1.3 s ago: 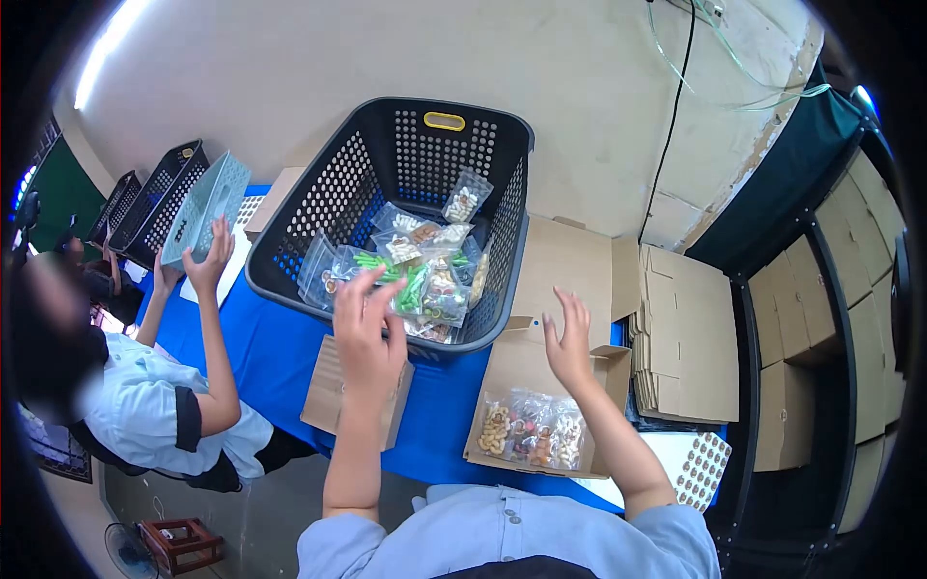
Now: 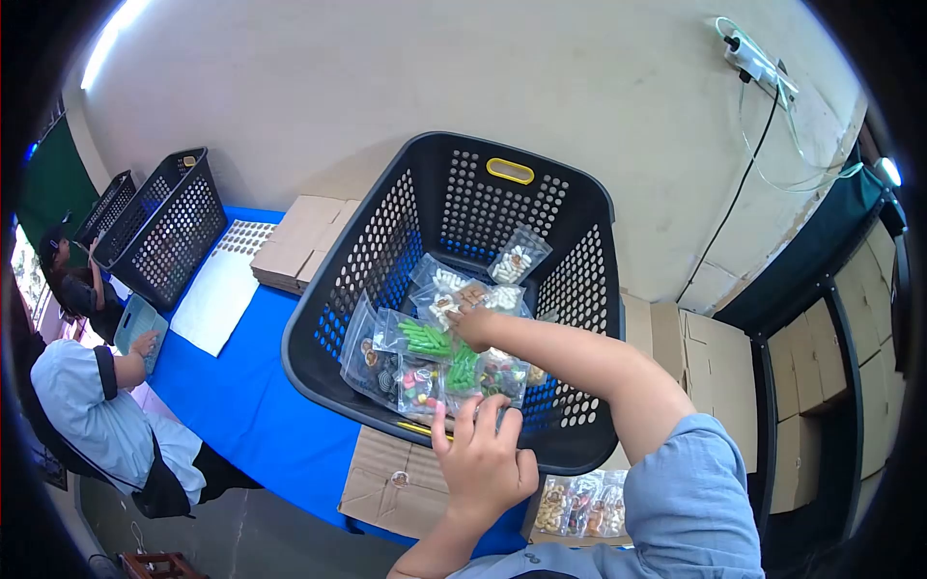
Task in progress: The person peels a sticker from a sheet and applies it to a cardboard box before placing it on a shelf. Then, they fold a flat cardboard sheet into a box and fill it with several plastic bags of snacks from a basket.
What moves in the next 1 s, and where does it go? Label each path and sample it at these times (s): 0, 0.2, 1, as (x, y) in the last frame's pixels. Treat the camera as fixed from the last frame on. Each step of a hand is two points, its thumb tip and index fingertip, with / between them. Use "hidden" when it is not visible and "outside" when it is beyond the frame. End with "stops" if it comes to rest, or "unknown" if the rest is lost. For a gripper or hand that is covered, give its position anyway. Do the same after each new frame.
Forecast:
large black plastic basket with yellow handles: (461, 297) (458, 300) (549, 313)
clear bag of white oval snacks: (448, 308) (455, 308) (700, 454)
left hand: (519, 448)/(513, 425) (518, 449)/(515, 426) (672, 473)/(663, 436)
right hand: (477, 348)/(457, 329) (472, 330)/(453, 297) (666, 525)/(661, 518)

